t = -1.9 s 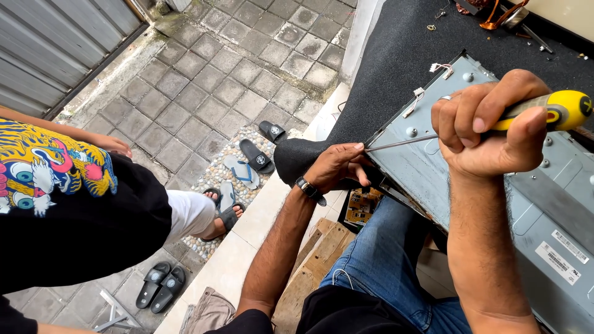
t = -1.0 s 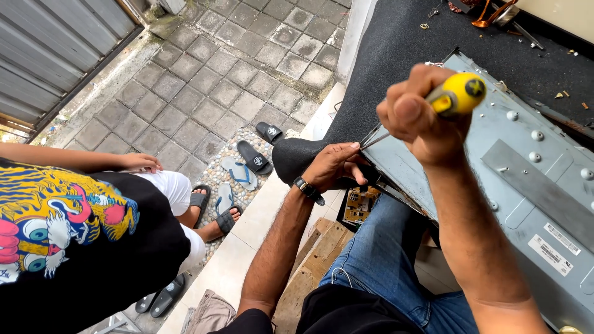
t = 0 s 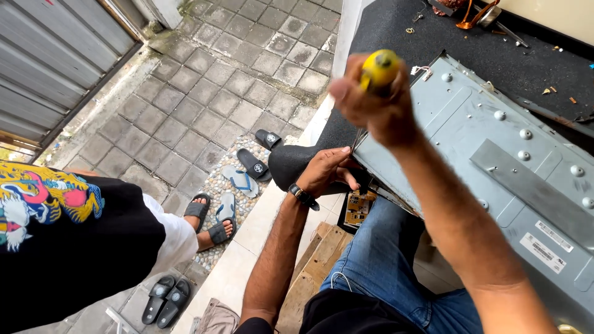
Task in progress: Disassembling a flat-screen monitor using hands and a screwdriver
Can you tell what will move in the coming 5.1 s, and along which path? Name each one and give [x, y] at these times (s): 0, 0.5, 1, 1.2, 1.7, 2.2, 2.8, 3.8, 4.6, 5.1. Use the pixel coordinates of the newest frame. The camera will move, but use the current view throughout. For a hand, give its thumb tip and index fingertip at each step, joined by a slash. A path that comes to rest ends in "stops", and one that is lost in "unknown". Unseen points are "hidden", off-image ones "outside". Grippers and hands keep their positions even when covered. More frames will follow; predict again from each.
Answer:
yellow-handled screwdriver: [378, 79] [279, 198] [278, 194] [389, 87] [345, 94] [265, 197] [290, 207] outside outside outside
grey metal monitor back panel: [515, 186] [523, 192] [517, 187] [517, 185] [516, 186] [515, 186] [518, 188] [534, 202] stops
left hand: [350, 149]/[363, 155] [257, 177]/[283, 177] [350, 148]/[357, 158] [351, 148]/[358, 159] [350, 148]/[357, 157] [349, 148]/[348, 160] [348, 145]/[351, 157] [446, 224]/[442, 239] [444, 233]/[436, 242] [443, 234]/[442, 240]
right hand: [326, 83]/[356, 103] [256, 209]/[266, 197] [264, 217]/[264, 196] [340, 107]/[364, 107] [300, 111]/[327, 119] [243, 212]/[248, 200] [267, 220]/[276, 208] outside outside outside

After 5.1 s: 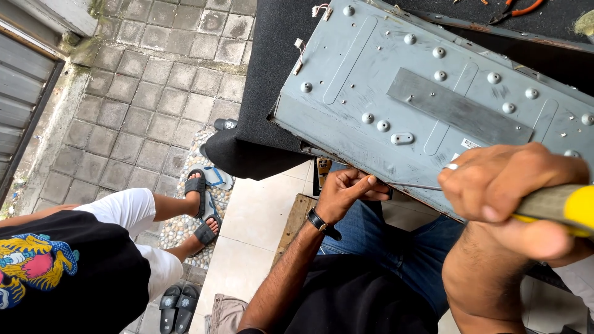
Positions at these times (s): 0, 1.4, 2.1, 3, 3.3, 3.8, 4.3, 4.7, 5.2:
yellow-handled screwdriver: [529, 202] [416, 289] [430, 271] [447, 266] [457, 264] [459, 264] [467, 302] [438, 264] [436, 253]
grey metal monitor back panel: [448, 116] [445, 131] stops
left hand: [375, 178]/[378, 184] [370, 181]/[374, 189] [372, 181]/[379, 186] [372, 181]/[375, 190] [372, 182]/[371, 193] [375, 183]/[380, 193] [373, 182]/[377, 193] [374, 179]/[368, 195] [377, 180]/[372, 192]
right hand: [547, 247]/[494, 211] [431, 326]/[401, 292] [438, 293]/[428, 259] [452, 283]/[436, 252] [466, 279]/[446, 247] [463, 284]/[446, 245] [475, 323]/[459, 280] [448, 280]/[429, 244] [446, 264]/[424, 234]

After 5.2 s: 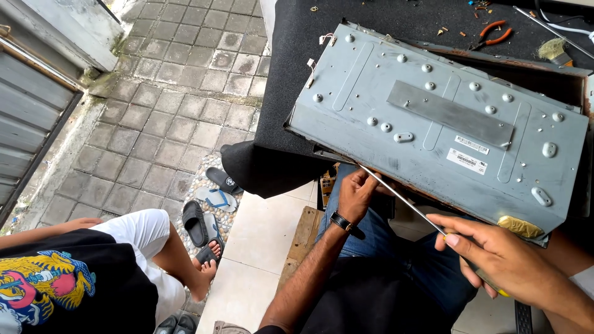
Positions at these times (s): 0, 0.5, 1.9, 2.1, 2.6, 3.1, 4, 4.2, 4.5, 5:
yellow-handled screwdriver: [440, 231] [442, 225] [432, 221] [420, 214] [439, 224] [437, 207] [382, 218] [377, 217] [382, 220] [502, 309]
left hand: [381, 173]/[378, 185] [379, 175]/[386, 181] [379, 172]/[386, 179] [378, 173]/[383, 177] [379, 172]/[388, 182] [380, 172]/[388, 175] [378, 174]/[380, 184] [378, 173]/[380, 184] [377, 172]/[376, 183] [377, 172]/[382, 182]
right hand: [450, 238]/[428, 216] [449, 231]/[427, 209] [441, 225]/[419, 206] [432, 218]/[410, 202] [451, 228]/[426, 209] [444, 210]/[420, 195] [391, 253]/[388, 221] [380, 250]/[380, 221] [389, 250]/[387, 221] outside/[504, 298]

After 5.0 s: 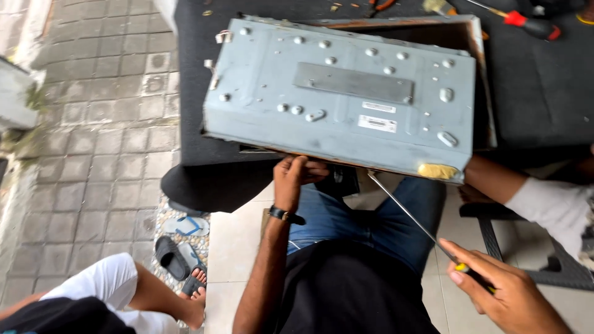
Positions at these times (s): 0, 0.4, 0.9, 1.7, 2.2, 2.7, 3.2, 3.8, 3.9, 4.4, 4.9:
yellow-handled screwdriver: [444, 250] [517, 249] [475, 174] [493, 125] [481, 123] [445, 155] [447, 153] [445, 148] [447, 147] [527, 59] [586, 36]
grey metal monitor back panel: [343, 98] [350, 93] [358, 91] [362, 61] [350, 62] [328, 71] [330, 72] [327, 76] [329, 74] [348, 23] outside
crumpled yellow tape wad: [438, 171] [438, 171] [438, 171] [460, 119] [430, 87] [474, 27] [440, 9] [386, 6] stops
left hand: [305, 157]/[313, 165] [323, 162]/[316, 186] [420, 175]/[422, 168] [460, 113]/[439, 112] [421, 77]/[418, 75] [460, 20]/[461, 19] outside outside [398, 9]/[392, 15] [360, 82]/[408, 44] [341, 18]/outside
right hand: [456, 276]/[443, 240] [516, 280]/[513, 253] [461, 182]/[456, 189] [468, 140]/[463, 141] [461, 130]/[454, 133] [430, 159]/[426, 166] [432, 158]/[423, 169] [436, 154]/[426, 169] [436, 152]/[427, 166] [508, 83]/[481, 98] [561, 64]/[526, 49]

